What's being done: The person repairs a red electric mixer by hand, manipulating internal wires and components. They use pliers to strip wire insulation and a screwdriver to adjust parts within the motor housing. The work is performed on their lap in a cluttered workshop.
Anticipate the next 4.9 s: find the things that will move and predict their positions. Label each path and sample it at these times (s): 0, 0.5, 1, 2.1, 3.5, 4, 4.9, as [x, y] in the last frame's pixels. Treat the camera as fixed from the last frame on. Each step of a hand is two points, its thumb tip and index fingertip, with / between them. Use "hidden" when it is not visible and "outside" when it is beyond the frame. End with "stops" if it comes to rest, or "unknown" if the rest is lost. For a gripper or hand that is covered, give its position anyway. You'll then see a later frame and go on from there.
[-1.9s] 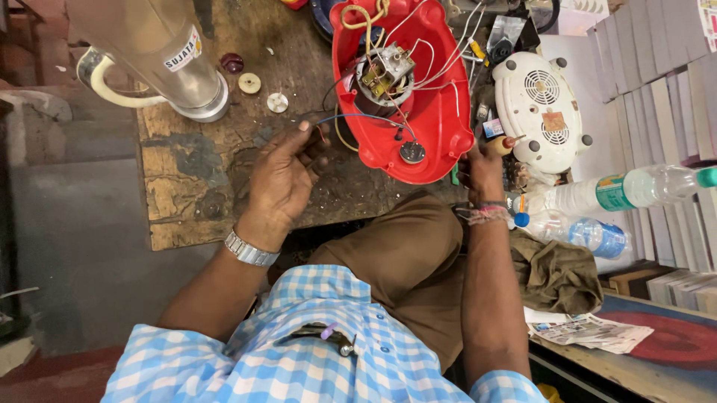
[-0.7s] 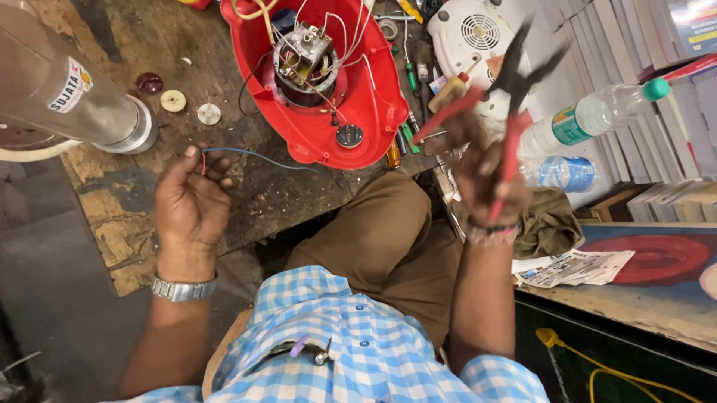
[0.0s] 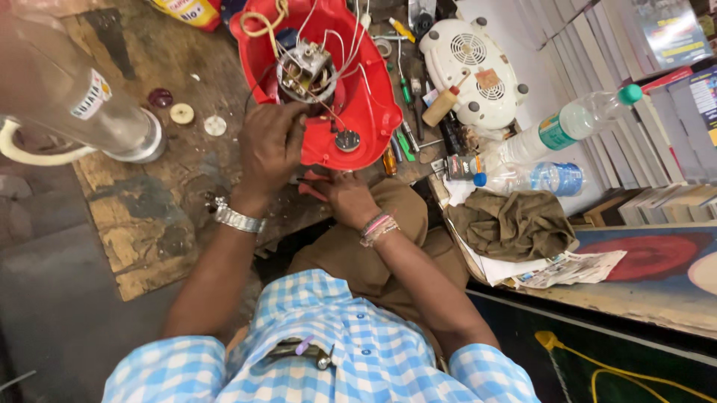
thin blue wire: hidden hidden hidden hidden [317, 174] [327, 212] hidden
left hand: [306, 116]/[305, 104] [305, 121]/[305, 116] [303, 121]/[303, 119] [292, 181]/[295, 170] [303, 168]/[312, 169] [311, 172]/[321, 172] [311, 185]/[312, 180]
right hand: [322, 195]/[304, 179] [352, 131]/[334, 125] [341, 139]/[330, 127] [310, 198]/[310, 182] [327, 172]/[327, 164] [334, 172]/[331, 165] [323, 187]/[326, 171]

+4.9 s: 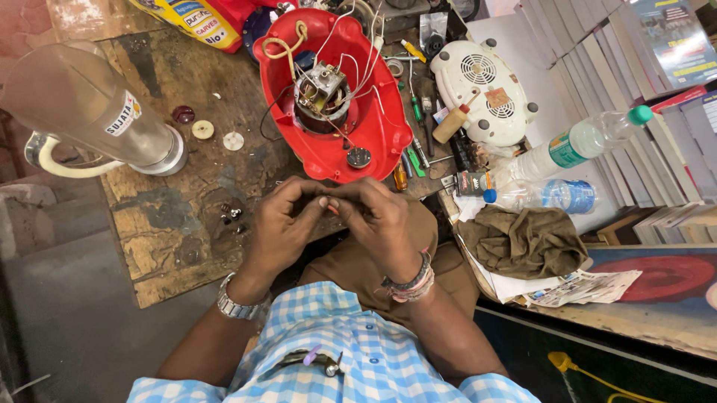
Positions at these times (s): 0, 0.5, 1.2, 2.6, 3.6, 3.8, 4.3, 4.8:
red-handled pliers: [332, 207] [332, 207] [307, 194] [305, 212] [296, 212] [298, 211] [305, 207] [311, 209]
left hand: [324, 200]/[324, 194] [315, 212]/[315, 205] [263, 180]/[260, 167] [255, 176]/[239, 165] [275, 187]/[261, 169] [277, 188]/[265, 170] [275, 182]/[269, 168] [266, 169]/[269, 169]
right hand: [335, 201]/[339, 187] [329, 195]/[317, 196] [328, 201]/[323, 179] [299, 227]/[310, 201] [309, 241]/[302, 217] [310, 242]/[306, 226] [303, 220]/[301, 223] [313, 223]/[306, 216]

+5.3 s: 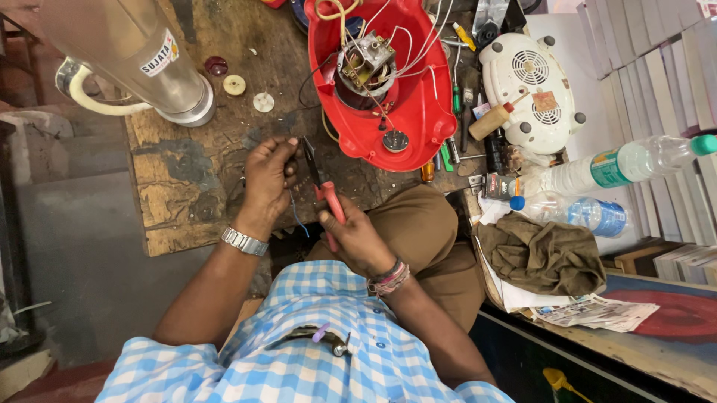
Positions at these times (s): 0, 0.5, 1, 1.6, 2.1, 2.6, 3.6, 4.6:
red-handled pliers: [324, 190] [329, 187] [319, 161] [325, 165] stops
thin blue wire: [297, 216] [283, 226] [292, 235] hidden hidden hidden hidden hidden
left hand: [295, 139]/[295, 140] [294, 137]/[294, 135] [313, 152]/[316, 150] [339, 180]/[334, 179] [336, 185]/[337, 177] [343, 178]/[345, 170] [346, 183]/[344, 168] [340, 174]/[338, 167]
right hand: [321, 216]/[318, 202] [328, 219]/[337, 200] [326, 181]/[333, 159] [330, 187]/[329, 177] [332, 179]/[328, 177] [340, 168]/[336, 167] [334, 172]/[331, 172] [341, 171]/[337, 161]

